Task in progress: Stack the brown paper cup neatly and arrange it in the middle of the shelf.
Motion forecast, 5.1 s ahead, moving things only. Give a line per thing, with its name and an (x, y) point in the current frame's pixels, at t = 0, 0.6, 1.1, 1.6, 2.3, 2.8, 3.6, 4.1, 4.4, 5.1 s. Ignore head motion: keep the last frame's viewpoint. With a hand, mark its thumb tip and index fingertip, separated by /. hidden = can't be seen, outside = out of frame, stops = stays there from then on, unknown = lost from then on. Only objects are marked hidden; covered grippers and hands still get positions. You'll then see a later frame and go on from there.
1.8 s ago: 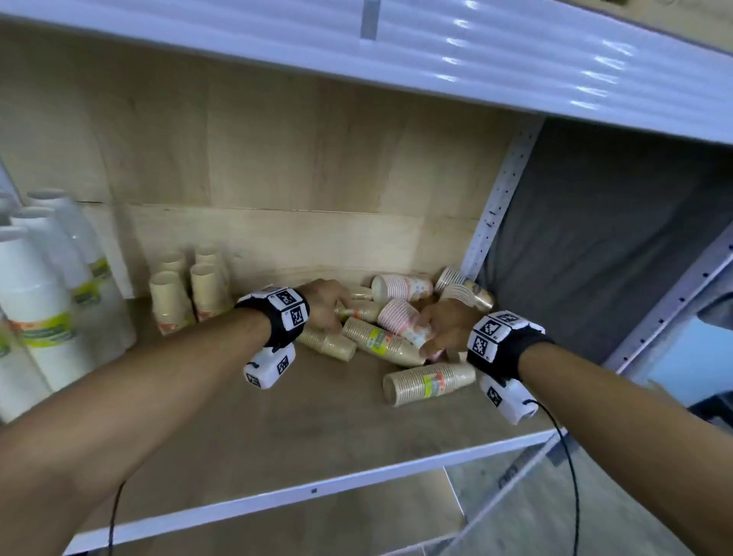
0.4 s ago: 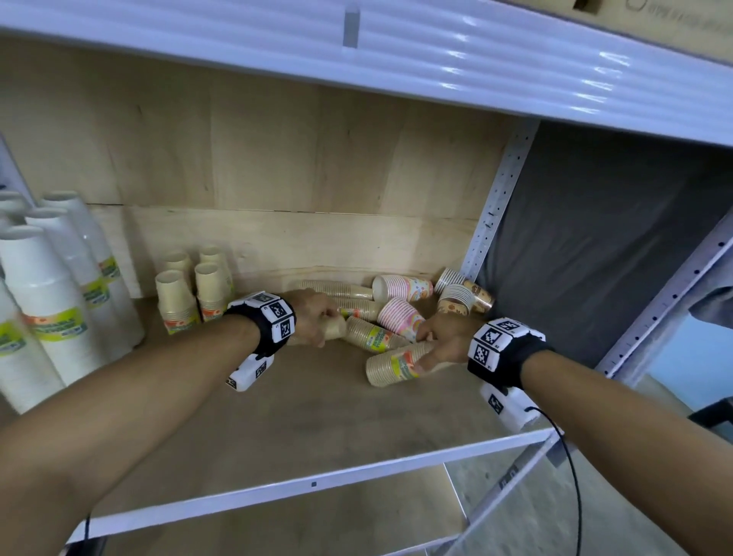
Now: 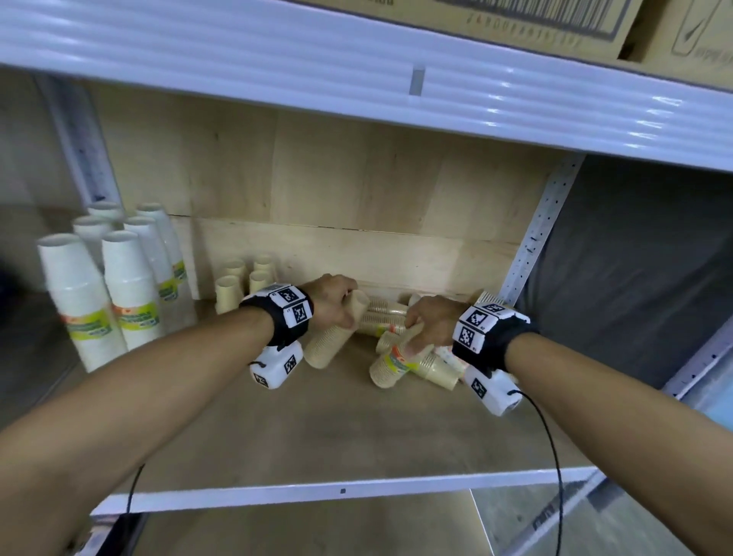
brown paper cup stack: (334, 331) (322, 332) (319, 335) (318, 339) (318, 338) (319, 338) (318, 339) (264, 337) (235, 337) (223, 343)
brown paper cup stack: (396, 357) (354, 341) (350, 340) (349, 340) (349, 341) (350, 340) (348, 340) (310, 337) (277, 335) (258, 334)
left hand: (356, 327)/(350, 306) (333, 322)/(328, 302) (328, 320)/(328, 294) (333, 305)/(331, 292) (331, 306)/(336, 287) (330, 304)/(332, 289) (334, 303)/(329, 292) (277, 301)/(274, 292) (247, 300)/(241, 293) (231, 299)/(229, 287)
right hand: (409, 347)/(407, 326) (354, 326)/(351, 301) (338, 312)/(348, 297) (343, 310)/(348, 292) (344, 313)/(349, 295) (345, 312)/(348, 296) (343, 313)/(346, 300) (304, 309)/(308, 296) (270, 312)/(275, 299) (252, 310)/(258, 297)

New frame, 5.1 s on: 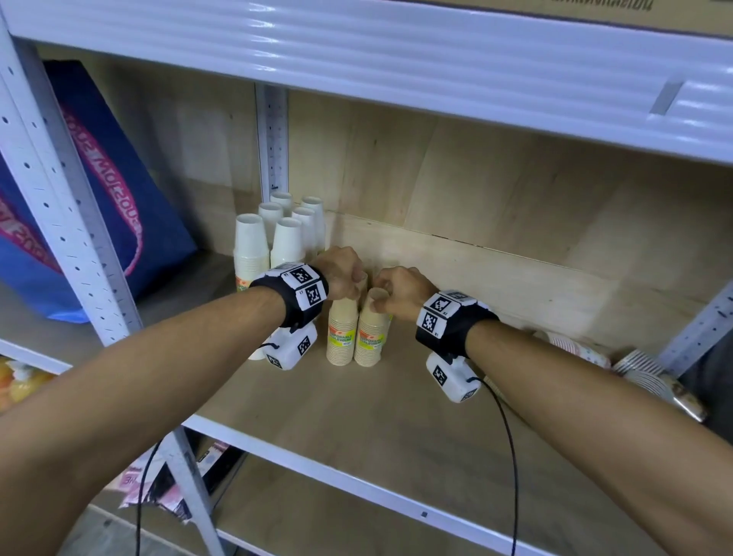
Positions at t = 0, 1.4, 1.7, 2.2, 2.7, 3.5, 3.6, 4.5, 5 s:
brown paper cup stack: (341, 330) (351, 303) stops
brown paper cup stack: (372, 330) (376, 304) stops
brown paper cup stack: hidden (511, 359) (511, 358) (506, 361) (500, 330) (473, 354) stops
brown paper cup stack: hidden (531, 393) (528, 392) (521, 398) (522, 376) (515, 369) (512, 370) stops
left hand: (358, 293)/(358, 281) (500, 352)/(510, 339) (495, 359)/(508, 344) (483, 369)/(500, 345) (485, 352)/(496, 322) (476, 375)/(478, 339) (481, 368)/(481, 330) (504, 323)/(500, 312) (498, 324)/(498, 312)
right hand: (373, 307)/(380, 296) (544, 418)/(557, 387) (537, 427)/(547, 398) (532, 435)/(545, 403) (539, 386)/(547, 364) (510, 351)/(516, 331) (507, 341)/(516, 332) (514, 330)/(522, 325) (516, 331)/(519, 324)

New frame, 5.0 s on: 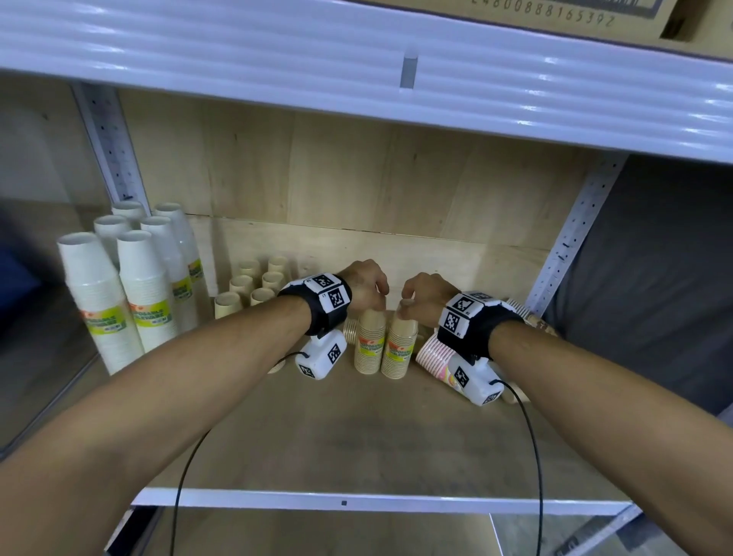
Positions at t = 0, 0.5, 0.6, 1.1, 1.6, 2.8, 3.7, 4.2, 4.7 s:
brown paper cup stack: (370, 340) (328, 361) (310, 366) (224, 373) (210, 372) hidden (212, 332) stops
brown paper cup stack: (400, 346) (371, 360) (353, 363) (267, 365) (252, 364) (248, 328) stops
brown paper cup stack: (350, 331) (350, 331) (350, 331) (350, 331) (350, 331) (350, 331) (395, 346) (393, 338) (383, 307)
brown paper cup stack: (533, 368) (533, 368) (533, 368) (533, 368) (533, 368) (533, 368) (543, 380) (540, 374) (520, 299)
left hand: (386, 303)/(386, 291) (337, 316)/(345, 308) (318, 320)/(326, 312) (227, 331)/(233, 320) (212, 332)/(221, 316) (396, 315)/(403, 298) (389, 359)/(398, 335) (392, 355)/(399, 326) (396, 315)/(395, 287)
right hand: (402, 307)/(406, 299) (365, 325)/(371, 314) (347, 328)/(354, 315) (260, 335)/(268, 316) (242, 336)/(253, 320) (472, 325)/(473, 308) (518, 392)/(516, 374) (525, 374)/(524, 360) (512, 312)/(517, 292)

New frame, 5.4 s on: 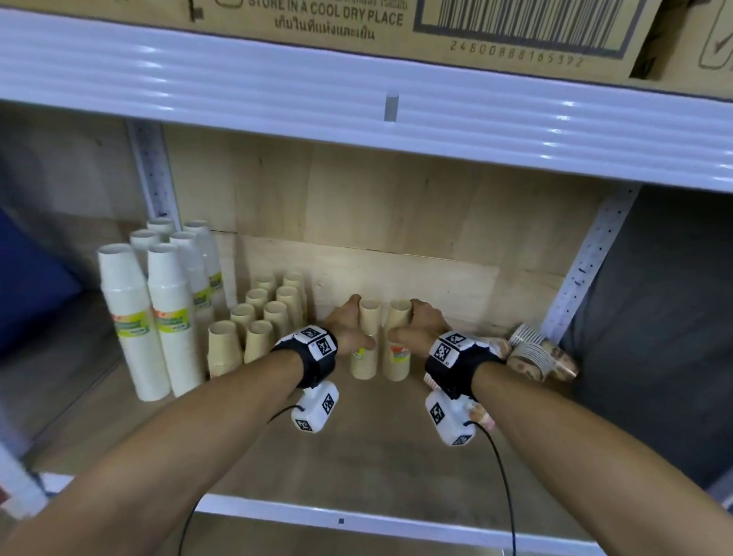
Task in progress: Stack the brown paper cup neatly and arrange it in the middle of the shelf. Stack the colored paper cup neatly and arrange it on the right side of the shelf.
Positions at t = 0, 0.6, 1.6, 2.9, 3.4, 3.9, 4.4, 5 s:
brown paper cup stack: (366, 340) (364, 347) (365, 353) (281, 412) (199, 418) (192, 413) (214, 371) (214, 371)
brown paper cup stack: (397, 340) (391, 349) (392, 358) (317, 404) (248, 404) (240, 397) (248, 366) (248, 366)
left hand: (375, 345)/(366, 313) (378, 335)/(370, 309) (377, 319)/(377, 306) (283, 356)/(289, 347) (205, 366)/(215, 355) (207, 350)/(220, 338) (313, 301)/(321, 289) (449, 350)/(457, 332)
right hand: (390, 337)/(399, 318) (380, 336)/(396, 316) (389, 322)/(400, 313) (312, 364)/(312, 349) (241, 372)/(248, 352) (232, 357)/(249, 340) (356, 320)/(362, 307) (520, 352)/(516, 335)

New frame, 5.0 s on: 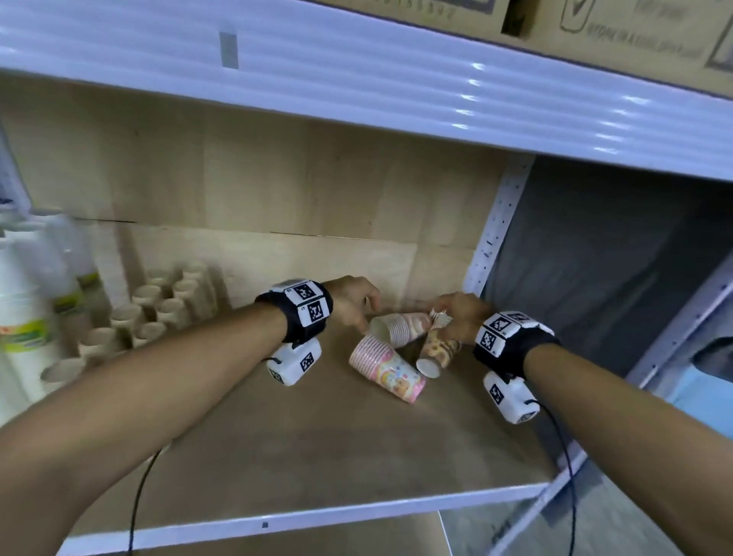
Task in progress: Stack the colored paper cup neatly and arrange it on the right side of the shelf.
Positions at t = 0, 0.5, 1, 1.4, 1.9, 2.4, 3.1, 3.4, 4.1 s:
pink patterned cup stack: (387, 369) (400, 372) (399, 369) (397, 365) (347, 320) (274, 335) (268, 350) (257, 353) (242, 342)
brown patterned cup stack: (438, 349) (439, 337) (430, 344) (431, 352) (410, 334) (321, 334) (309, 347) (299, 346) (288, 346)
left hand: (369, 331)/(377, 312) (395, 376)/(409, 349) (384, 385)/(400, 354) (380, 379)/(397, 350) (356, 340)/(362, 288) (291, 341)/(275, 299) (280, 325)/(282, 302) (265, 321)/(272, 303) (268, 315)/(274, 296)
right hand: (437, 325)/(433, 309) (445, 363)/(436, 326) (426, 374)/(425, 341) (425, 373)/(426, 350) (394, 337)/(399, 307) (315, 331)/(325, 298) (303, 345)/(313, 311) (293, 343)/(303, 311) (301, 337)/(308, 292)

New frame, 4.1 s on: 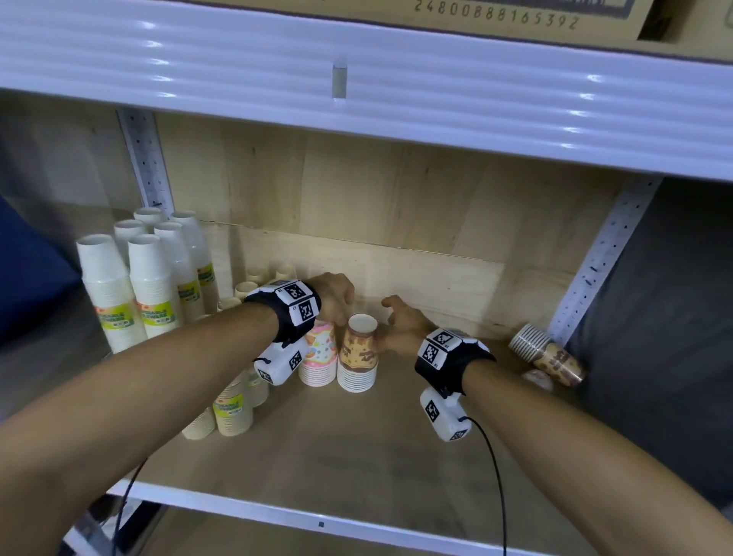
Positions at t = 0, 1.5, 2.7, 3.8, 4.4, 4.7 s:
pink patterned cup stack: (537, 381) (517, 378) (475, 327) (456, 315) stops
brown patterned cup stack: (547, 354) (537, 348) (501, 333) (487, 323) stops
left hand: (343, 320)/(350, 303) (517, 398)/(510, 354) (478, 354)/(461, 320) (468, 323)/(448, 291) (472, 305)/(451, 289) (465, 305)/(454, 293)
right hand: (371, 347)/(383, 303) (541, 368)/(559, 348) (503, 326)/(510, 304) (479, 307)/(489, 287) (481, 303)/(479, 297) (480, 304)/(484, 300)

